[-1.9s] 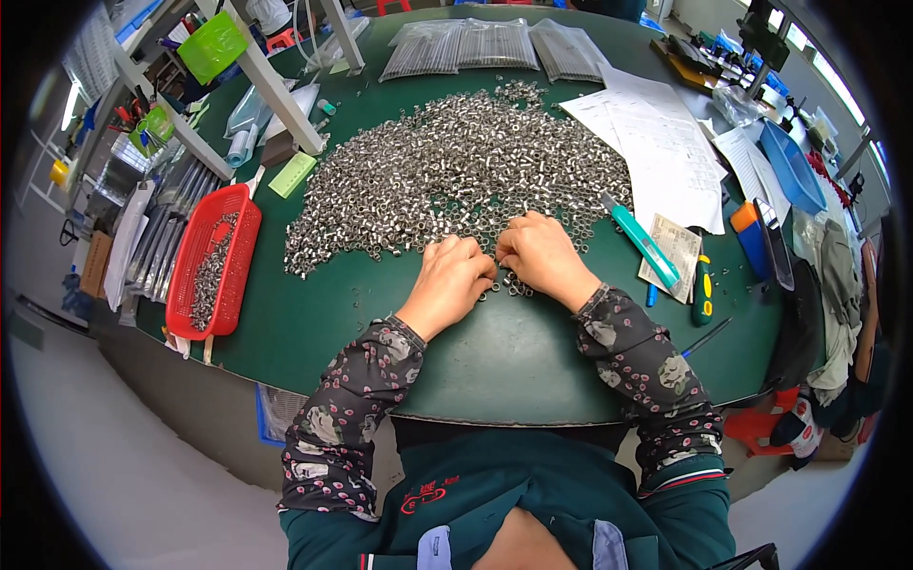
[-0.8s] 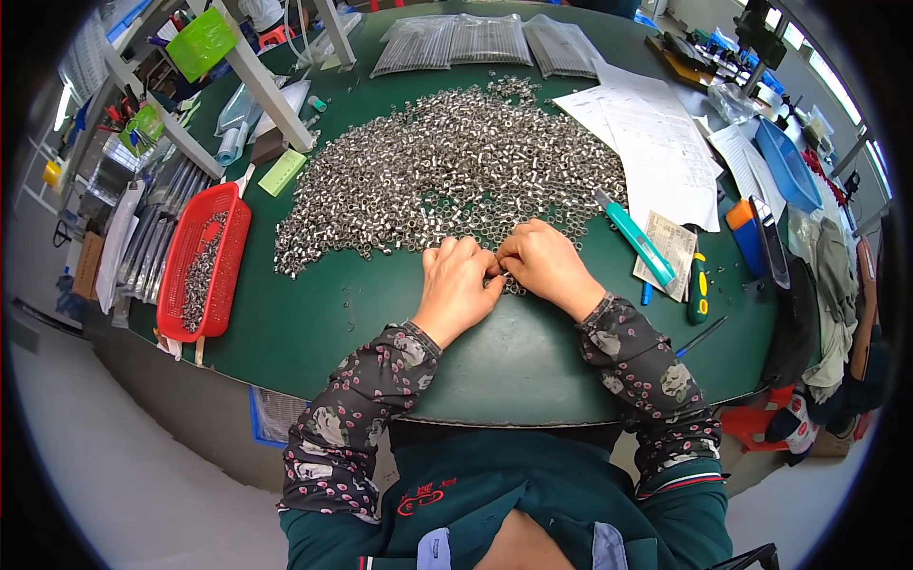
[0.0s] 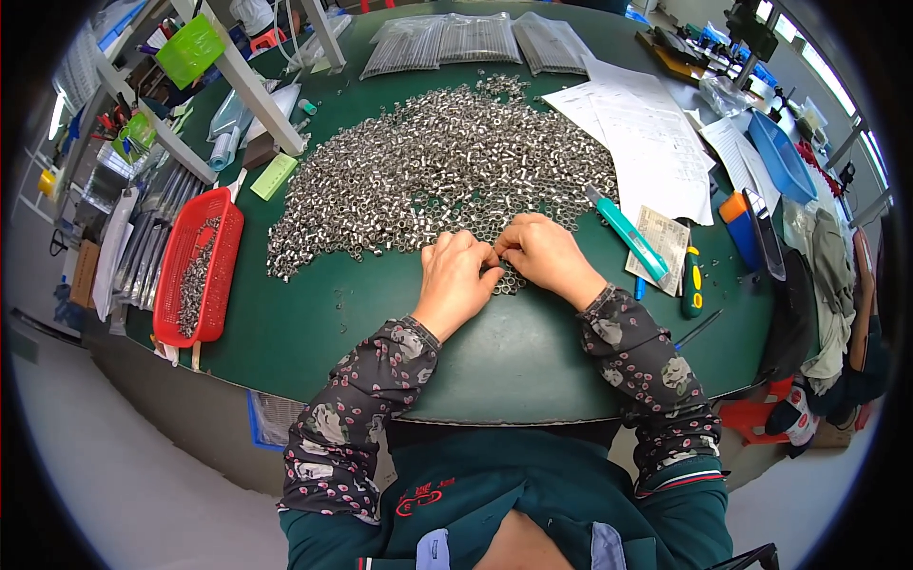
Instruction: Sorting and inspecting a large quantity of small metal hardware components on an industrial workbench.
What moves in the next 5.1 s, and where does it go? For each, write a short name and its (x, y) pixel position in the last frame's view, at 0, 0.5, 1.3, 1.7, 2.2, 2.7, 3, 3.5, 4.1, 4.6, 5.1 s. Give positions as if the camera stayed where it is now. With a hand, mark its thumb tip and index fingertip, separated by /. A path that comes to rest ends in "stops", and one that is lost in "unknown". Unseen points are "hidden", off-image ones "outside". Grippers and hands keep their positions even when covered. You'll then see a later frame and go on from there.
left hand: (495, 273)/(489, 268) (485, 276)/(482, 272) (492, 266)/(488, 259) (487, 264)/(483, 262) (495, 259)/(492, 256) (512, 261)/(514, 255) (511, 257)/(508, 254) (513, 253)/(511, 247) (506, 253)/(504, 251) (518, 252)/(519, 248) (512, 248)/(510, 244)
right hand: (510, 248)/(504, 249) (516, 254)/(520, 252) (515, 253)/(518, 254) (513, 251)/(514, 253) (529, 229)/(531, 230) (533, 256)/(536, 256) (532, 248)/(534, 249) (539, 243)/(541, 244) (534, 250)/(538, 252) (543, 248)/(548, 247) (538, 250)/(536, 248)

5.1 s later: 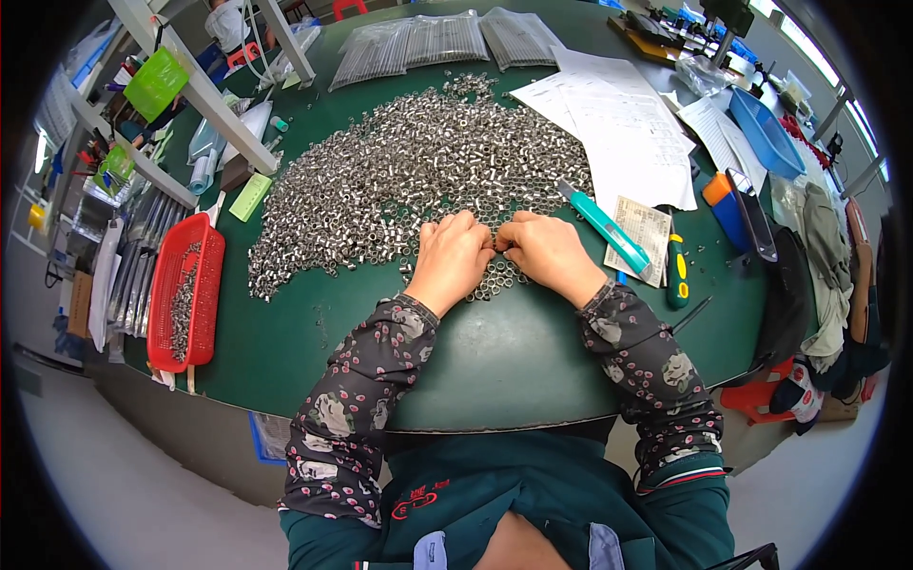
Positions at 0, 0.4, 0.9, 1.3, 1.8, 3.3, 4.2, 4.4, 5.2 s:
left hand: (485, 251)/(482, 247) (480, 244)/(479, 239) (478, 255)/(475, 249) (481, 243)/(480, 239) (418, 251)/(415, 249) (454, 255)/(457, 250) (459, 256)/(462, 251) (459, 251)/(464, 245) (443, 250)/(441, 245)
right hand: (511, 251)/(510, 249) (507, 250)/(512, 244) (499, 245)/(501, 240) (498, 238)/(501, 235) (503, 268)/(511, 267) (506, 267)/(503, 267) (489, 299)/(499, 289) (489, 297)/(498, 290) (465, 247)/(464, 243)

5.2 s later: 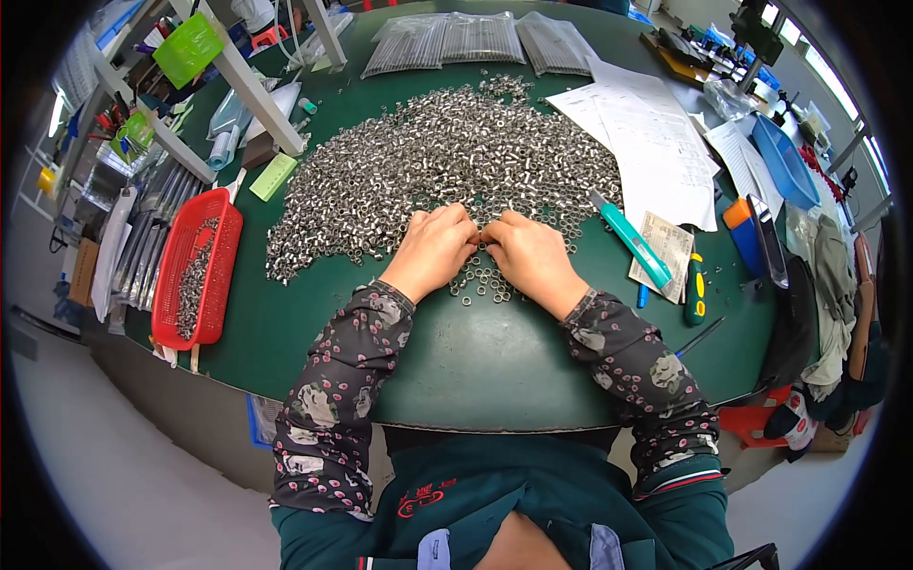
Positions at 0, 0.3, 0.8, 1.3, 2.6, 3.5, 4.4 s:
small metal ring: (481, 239) (481, 241) (457, 255) (464, 255) hidden hidden hidden
left hand: (471, 248)/(469, 242) (473, 248)/(469, 243) (448, 257)/(448, 251) (454, 257)/(453, 254) (423, 271)/(426, 262) (432, 279)/(426, 268) (446, 292)/(443, 285)
right hand: (493, 247)/(492, 243) (493, 248)/(492, 249) (466, 257)/(472, 253) (474, 256)/(476, 258) (457, 257)/(455, 256) (455, 245)/(461, 246) (471, 236)/(479, 233)

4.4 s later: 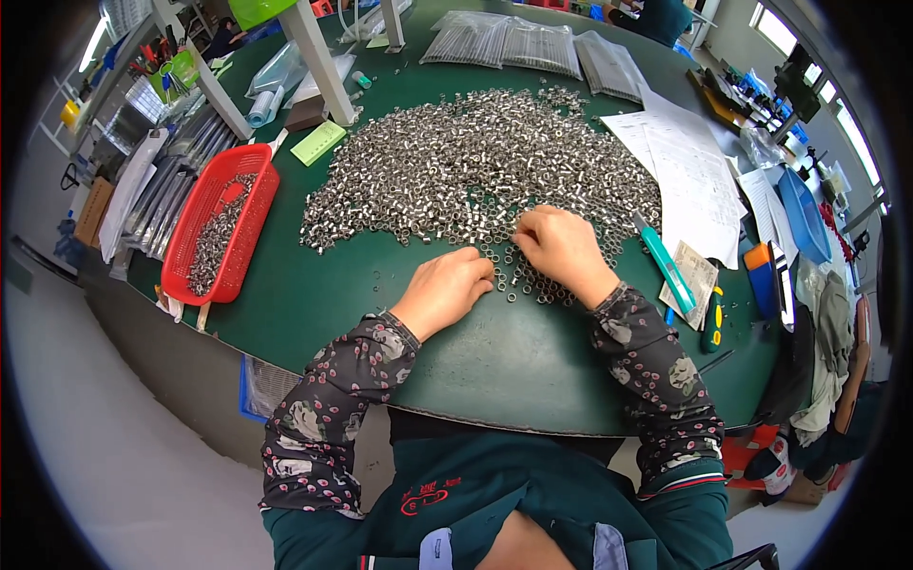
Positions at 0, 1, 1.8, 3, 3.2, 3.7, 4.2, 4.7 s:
left hand: (486, 287)/(484, 279) (508, 229)/(504, 229) (497, 236)/(501, 235) (518, 230)/(517, 223) (532, 236)/(532, 232) (529, 245)/(528, 238) (529, 235)/(524, 229) (517, 233)/(518, 231)
right hand: (519, 236)/(526, 235) (530, 226)/(534, 228) (538, 252)/(538, 247) (543, 240)/(548, 238) (557, 238)/(558, 240) (551, 239)/(550, 239) (543, 235)/(548, 230) (540, 260)/(550, 256)

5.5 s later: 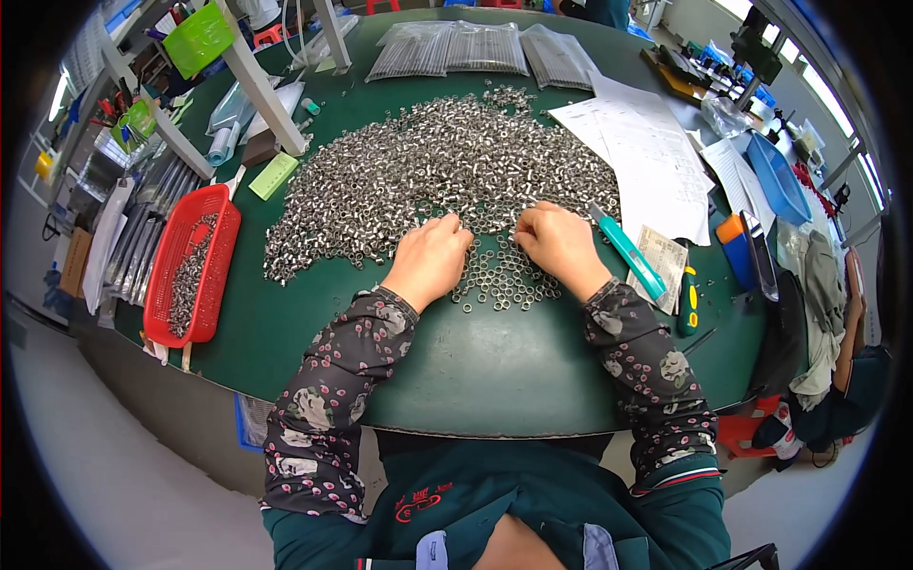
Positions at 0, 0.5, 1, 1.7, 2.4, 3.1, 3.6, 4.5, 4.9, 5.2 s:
left hand: (460, 251)/(459, 248) (487, 235)/(491, 227) (491, 238)/(487, 230) (498, 233)/(499, 224) (488, 223)/(487, 219) (496, 231)/(493, 226) (485, 221)/(485, 218) (418, 308)/(419, 301) (422, 314)/(423, 307) (424, 319)/(425, 310)
right hand: (520, 234)/(526, 232) (517, 238)/(523, 234) (522, 230)/(522, 232) (519, 228)/(520, 229) (505, 228)/(506, 226) (507, 234)/(511, 229) (508, 226)/(510, 223) (515, 236)/(509, 233) (530, 228)/(529, 225) (528, 229)/(526, 220)

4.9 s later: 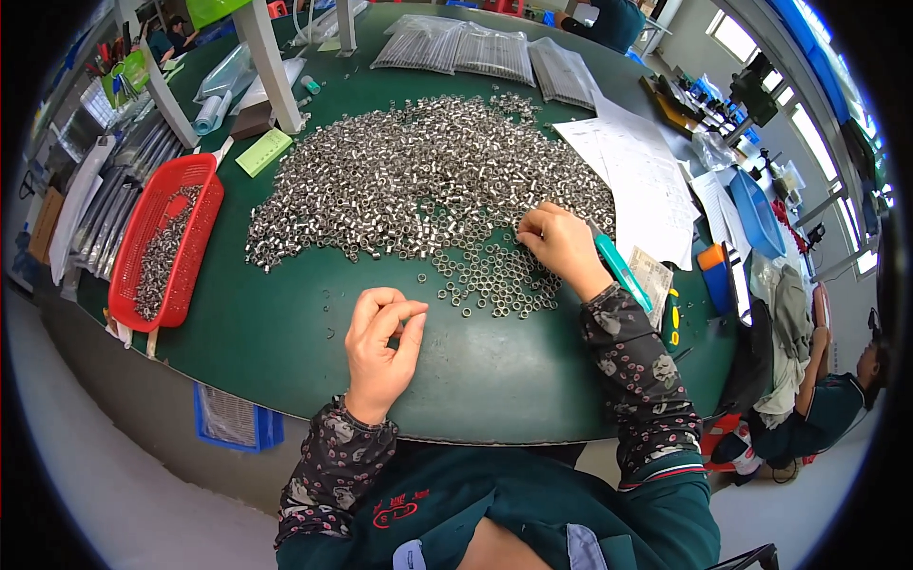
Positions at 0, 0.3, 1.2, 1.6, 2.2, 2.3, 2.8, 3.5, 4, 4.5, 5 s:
left hand: (418, 316)/(422, 308) (421, 321)/(424, 311) (425, 321)/(426, 314) (425, 323)/(426, 314) (425, 322)/(426, 313) (424, 321)/(427, 314) (425, 320)/(426, 312) (425, 318)/(428, 311) (418, 312)/(419, 304) (422, 296)/(422, 283) (431, 288)/(426, 279)
right hand: (524, 237)/(523, 234) (522, 237)/(521, 229) (522, 231)/(522, 227) (530, 245)/(530, 239) (521, 247)/(522, 244) (520, 246)/(521, 245) (523, 242)/(515, 243) (471, 297)/(474, 292) (495, 277)/(497, 270) (632, 287)/(639, 271) (622, 284)/(631, 273)

